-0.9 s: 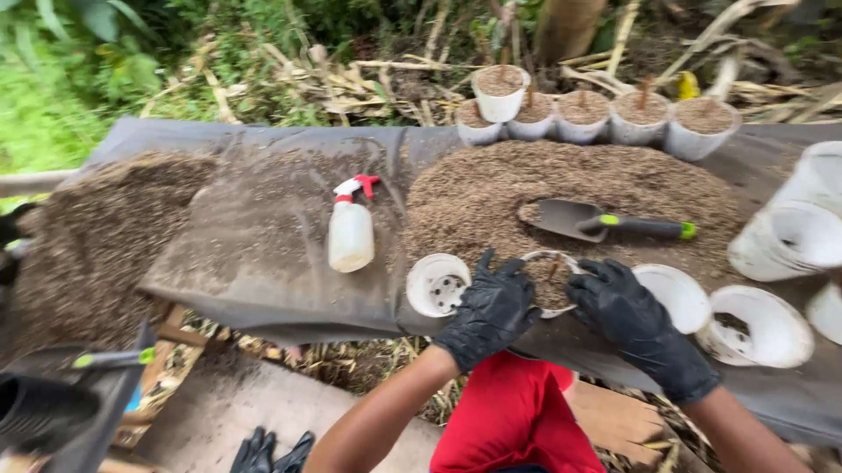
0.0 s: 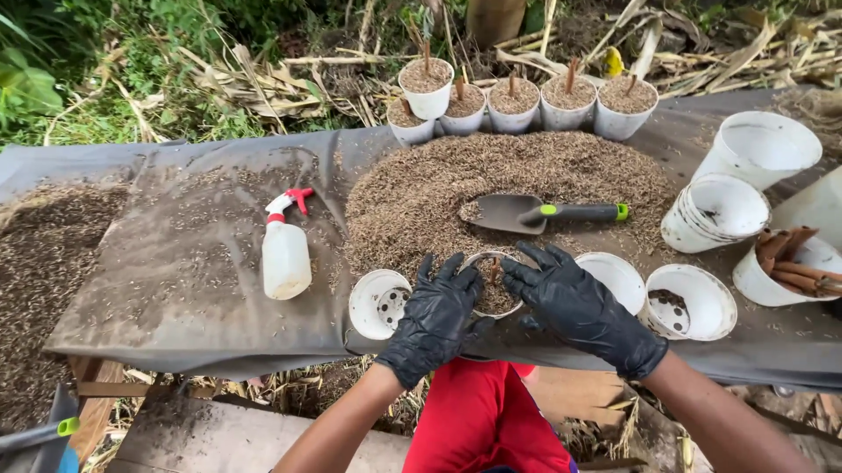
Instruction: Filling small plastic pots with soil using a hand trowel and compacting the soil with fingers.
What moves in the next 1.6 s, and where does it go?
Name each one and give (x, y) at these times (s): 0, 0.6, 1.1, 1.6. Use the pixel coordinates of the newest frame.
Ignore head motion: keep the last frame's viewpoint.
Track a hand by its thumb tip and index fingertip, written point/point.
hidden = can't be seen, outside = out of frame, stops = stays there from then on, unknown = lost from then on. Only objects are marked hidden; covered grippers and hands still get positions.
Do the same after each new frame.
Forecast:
left hand: (475, 321)/(485, 286) (487, 325)/(488, 276) (491, 323)/(491, 271) (489, 334)/(489, 272)
right hand: (520, 325)/(507, 284) (514, 319)/(497, 276) (521, 314)/(505, 261) (511, 318)/(496, 275)

